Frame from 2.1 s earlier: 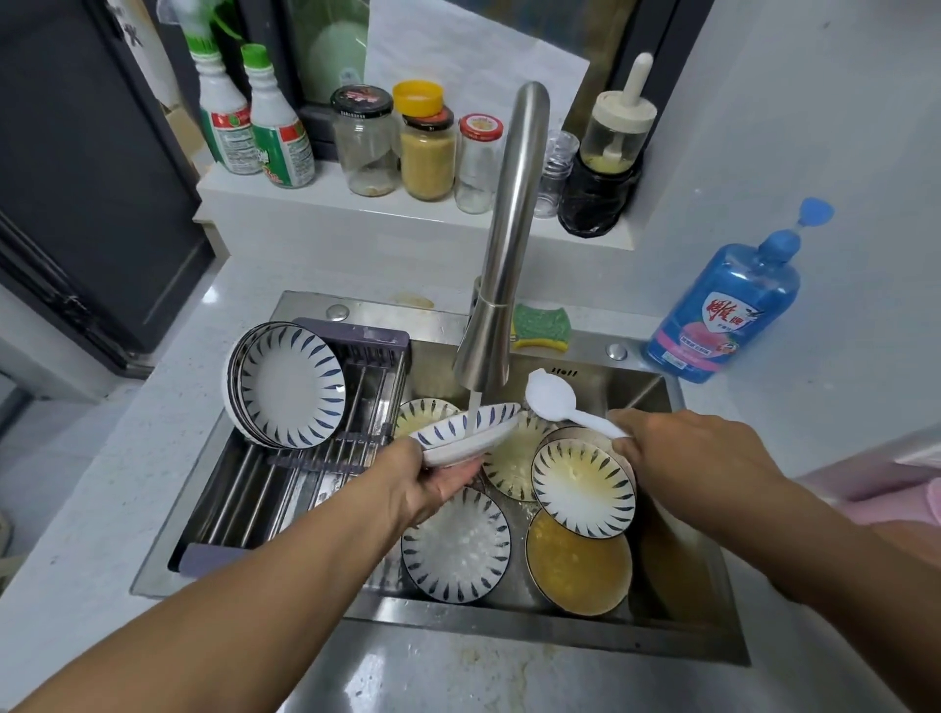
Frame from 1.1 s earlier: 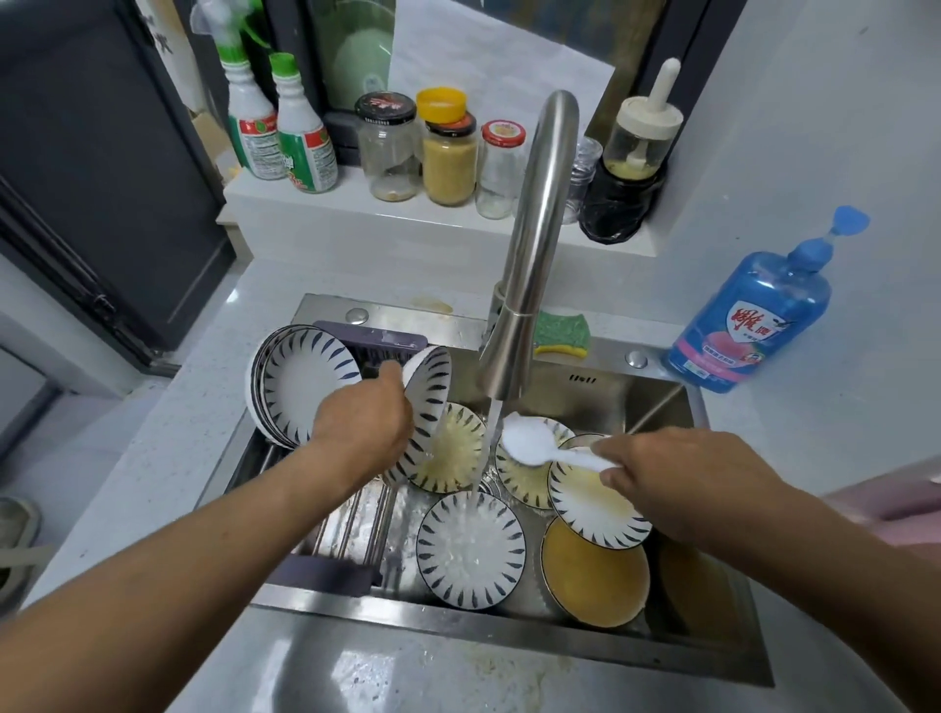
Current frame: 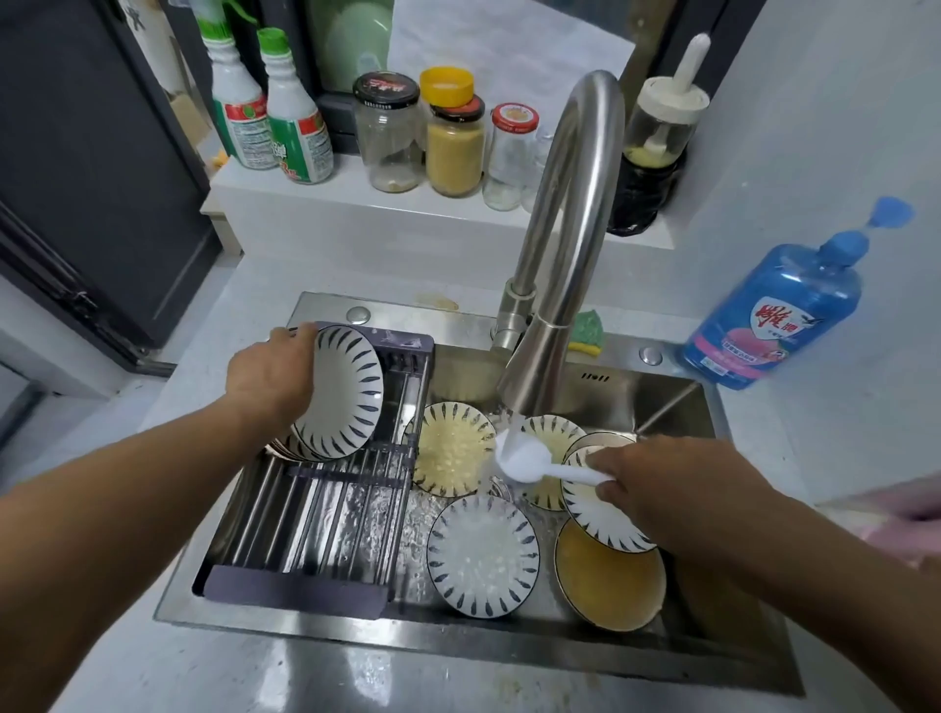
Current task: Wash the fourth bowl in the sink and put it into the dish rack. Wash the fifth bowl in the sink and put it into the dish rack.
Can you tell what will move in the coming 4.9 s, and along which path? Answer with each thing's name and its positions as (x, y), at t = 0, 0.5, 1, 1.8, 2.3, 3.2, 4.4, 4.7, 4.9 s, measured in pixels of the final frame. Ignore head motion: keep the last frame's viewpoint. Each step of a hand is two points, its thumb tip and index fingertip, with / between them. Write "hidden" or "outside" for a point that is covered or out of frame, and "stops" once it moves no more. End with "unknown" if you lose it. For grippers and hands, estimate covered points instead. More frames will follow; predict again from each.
white dish brush: (548, 468) (556, 458) (554, 457) (536, 478) (510, 504) (573, 485) (500, 502) (575, 505) (507, 486)
white bowl with blue leaf pattern: (482, 556) (482, 556) (482, 556) (482, 556) (489, 559) (494, 509) (504, 505) (502, 501) (512, 497)
left hand: (293, 362)/(307, 326) (275, 361)/(289, 338) (453, 453)/(452, 446) (444, 528)/(440, 526) (440, 525)/(448, 533) (450, 513)/(466, 495) (471, 544)/(479, 493) (464, 543)/(479, 481) (478, 547)/(492, 494)
right hand: (588, 475)/(584, 461) (591, 466)/(586, 449) (589, 460)/(583, 443) (575, 485)/(556, 457) (552, 481)/(550, 476) (617, 491)/(600, 478) (558, 522)/(541, 508) (621, 521)/(600, 506) (555, 504)/(535, 486)

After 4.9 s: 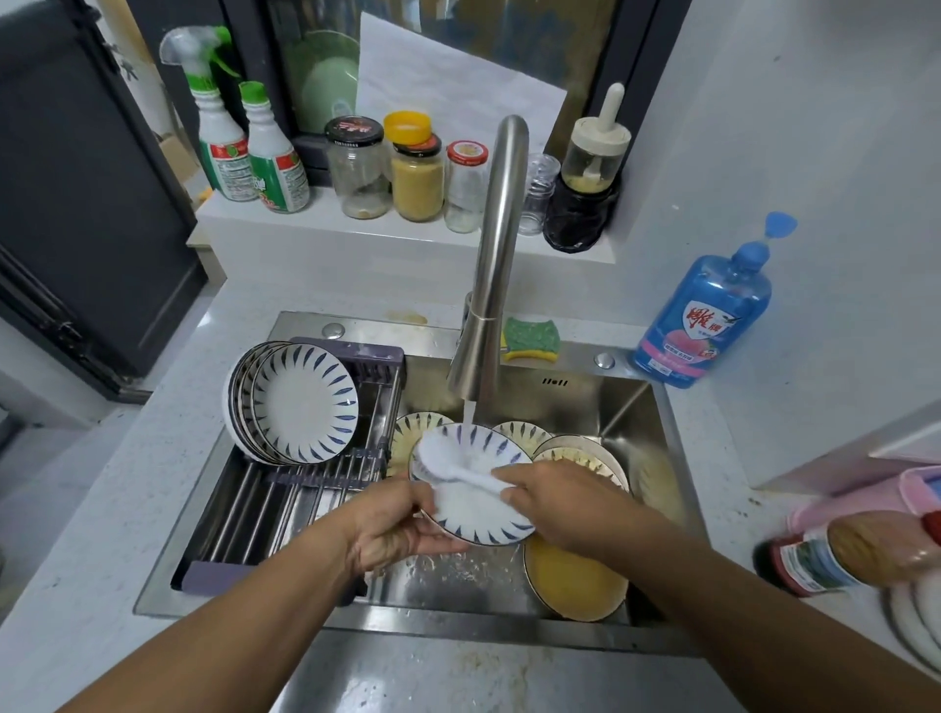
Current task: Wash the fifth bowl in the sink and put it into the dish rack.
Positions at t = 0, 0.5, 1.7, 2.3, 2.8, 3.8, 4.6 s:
white dish brush: (465, 473) (517, 527) (504, 421) (496, 429) (515, 469) (533, 411) (529, 410)
white bowl with blue leaf pattern: (473, 488) (469, 482) (466, 495) (470, 470) (440, 448) (463, 468) (461, 454)
left hand: (439, 530)/(455, 486) (432, 484)/(444, 475) (465, 484)/(462, 475) (461, 464)/(465, 439) (417, 447)/(426, 440) (442, 479)/(444, 450) (447, 488)/(455, 467)
right hand: (506, 486)/(491, 474) (563, 524)/(545, 517) (532, 427)/(535, 442) (538, 429)/(532, 433) (560, 477)/(552, 465) (569, 412)/(562, 424) (569, 417)/(568, 437)

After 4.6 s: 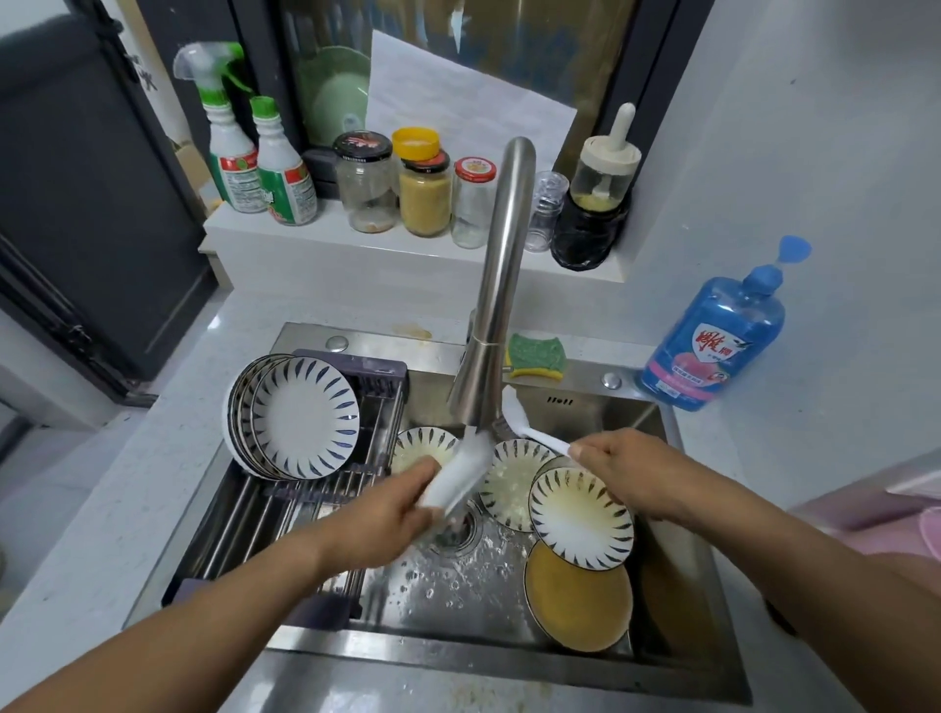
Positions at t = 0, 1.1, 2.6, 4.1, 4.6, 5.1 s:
white dish brush: (529, 432) (519, 433) (506, 436) (538, 475) (529, 485) (416, 480)
white bowl with blue leaf pattern: (457, 476) (462, 493) (451, 503) (346, 412) (350, 414) (317, 419)
left hand: (442, 512)/(451, 489) (417, 515)/(421, 496) (413, 477)/(437, 472) (305, 370)/(303, 386) (318, 376)/(326, 369) (284, 382)/(294, 372)
right hand: (570, 441)/(568, 461) (526, 495)/(530, 498) (553, 439)/(533, 407) (570, 478)/(568, 471) (557, 484)/(549, 476) (466, 465)/(457, 462)

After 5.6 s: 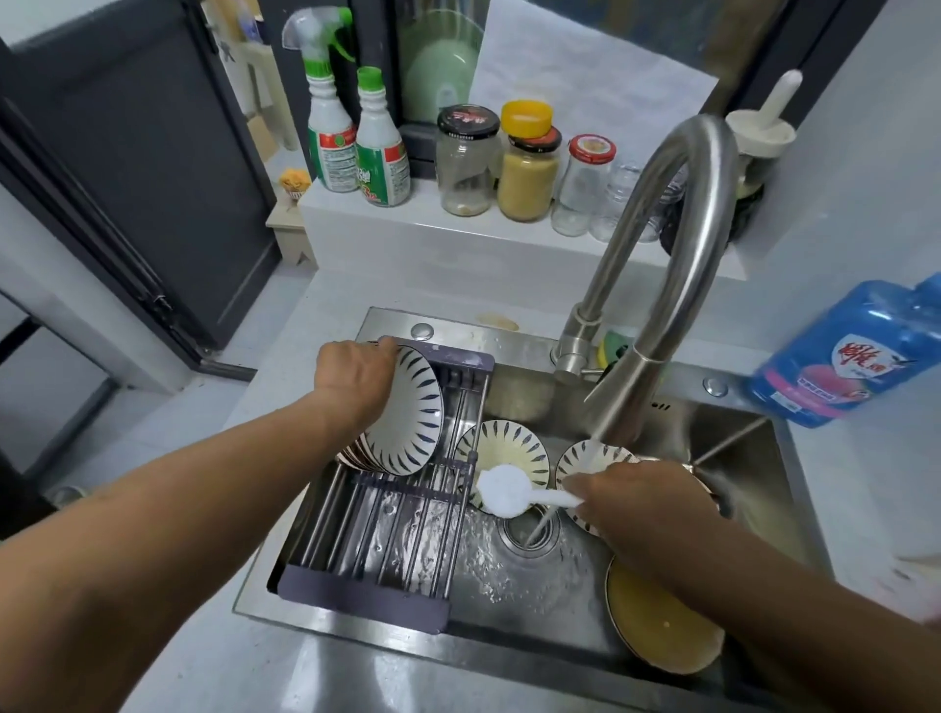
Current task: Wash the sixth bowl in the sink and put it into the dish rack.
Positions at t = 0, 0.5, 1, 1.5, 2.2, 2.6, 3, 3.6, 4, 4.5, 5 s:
white dish brush: (534, 495) (573, 497) (621, 495) (582, 493) (626, 523) (635, 463) (611, 546) (579, 529) (637, 509) (580, 553) (587, 489)
white bowl with blue leaf pattern: (501, 453) (501, 453) (501, 453) (499, 466) (551, 539) (588, 487) (595, 490) (585, 526) (592, 539) (573, 494) (586, 527)
left hand: (360, 373)/(378, 344) (414, 382)/(423, 365) (518, 518)/(535, 521) (502, 510)/(506, 502) (529, 581)/(545, 569) (543, 542)/(556, 494) (547, 554)/(553, 505) (538, 575)/(555, 524) (546, 585)/(562, 534) (549, 514)/(552, 510) (548, 493)/(553, 510)
right hand: (578, 487)/(568, 474) (614, 491)/(602, 473) (658, 493)/(652, 488) (618, 484)/(613, 474) (664, 532)/(645, 508) (682, 481)/(656, 464) (684, 574)/(656, 549) (640, 555)/(615, 523) (685, 536)/(660, 509) (648, 577)/(618, 544) (643, 517)/(620, 490)

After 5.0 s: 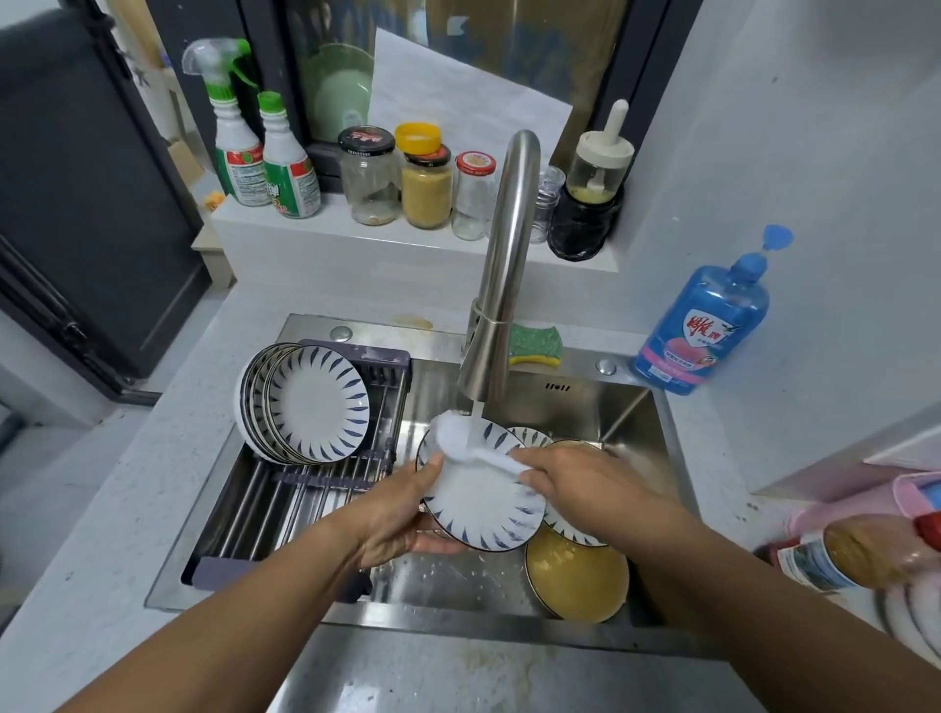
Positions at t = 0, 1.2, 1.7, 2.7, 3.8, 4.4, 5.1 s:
white dish brush: (479, 451) (505, 421) (500, 409) (504, 470) (544, 440) (532, 447) (560, 446)
white bowl with blue leaf pattern: (482, 485) (484, 487) (452, 480) (481, 487) (464, 486) (461, 460) (473, 483)
left hand: (445, 458)/(456, 476) (461, 457)/(459, 466) (449, 474)/(452, 463) (460, 466)/(470, 460) (441, 481)/(442, 467) (432, 445)/(434, 435) (440, 481)/(447, 485)
right hand: (525, 468)/(510, 450) (509, 482)/(537, 476) (554, 409)/(544, 403) (548, 482)/(544, 482) (584, 447)/(577, 457) (575, 463)/(571, 458) (591, 456)/(590, 452)

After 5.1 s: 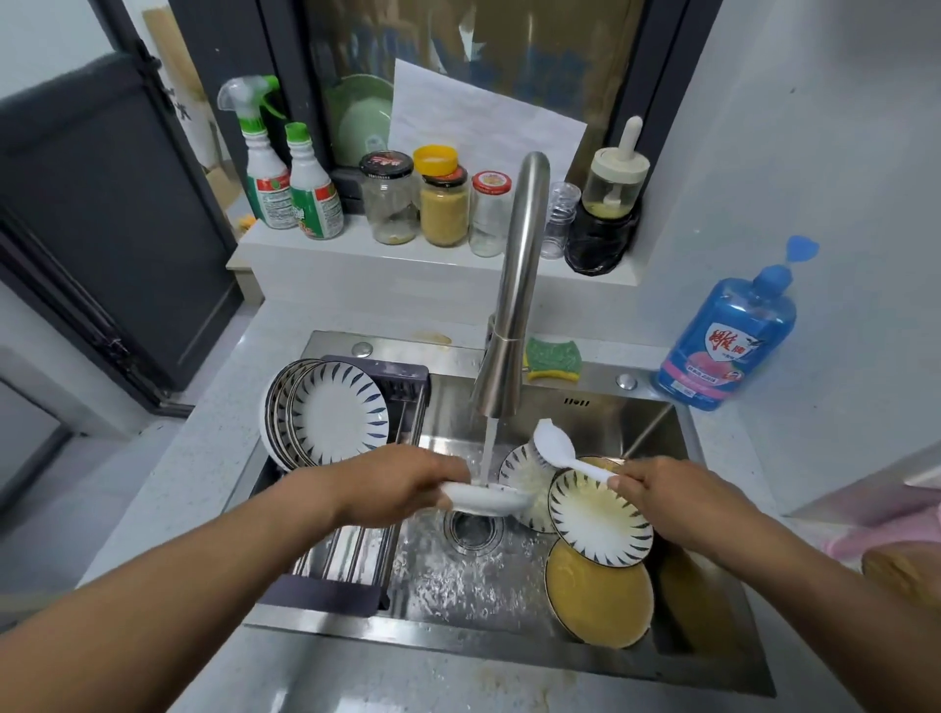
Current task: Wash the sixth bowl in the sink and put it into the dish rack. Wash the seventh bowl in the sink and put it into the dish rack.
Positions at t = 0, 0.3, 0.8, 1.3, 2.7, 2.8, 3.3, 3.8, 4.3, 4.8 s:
white dish brush: (573, 462) (583, 472) (566, 504) (483, 499) (577, 473) (587, 469) (571, 451) (611, 481) (550, 476) (546, 502)
white bowl with blue leaf pattern: (485, 498) (480, 440) (397, 421) (350, 413) (347, 420) stops
white bowl with blue leaf pattern: (600, 517) (600, 517) (600, 517) (600, 517) (600, 517) (600, 517) (606, 499) (606, 497) (530, 485) (473, 484)
left hand: (450, 496)/(458, 500) (438, 455)/(472, 464) (363, 429)/(395, 432) (313, 408)/(323, 414) (510, 590)/(517, 585) (544, 564)/(546, 567) (559, 508)/(553, 515) (539, 542)/(537, 525) (475, 528)/(478, 486) (447, 524)/(445, 469)
right hand: (605, 472)/(605, 467) (612, 485)/(621, 488) (598, 511)/(600, 504) (524, 495)/(527, 492) (623, 494)/(613, 491) (631, 491)/(623, 486) (622, 463)/(604, 454) (646, 492)/(640, 485) (596, 494)/(575, 475) (580, 514)/(567, 503)

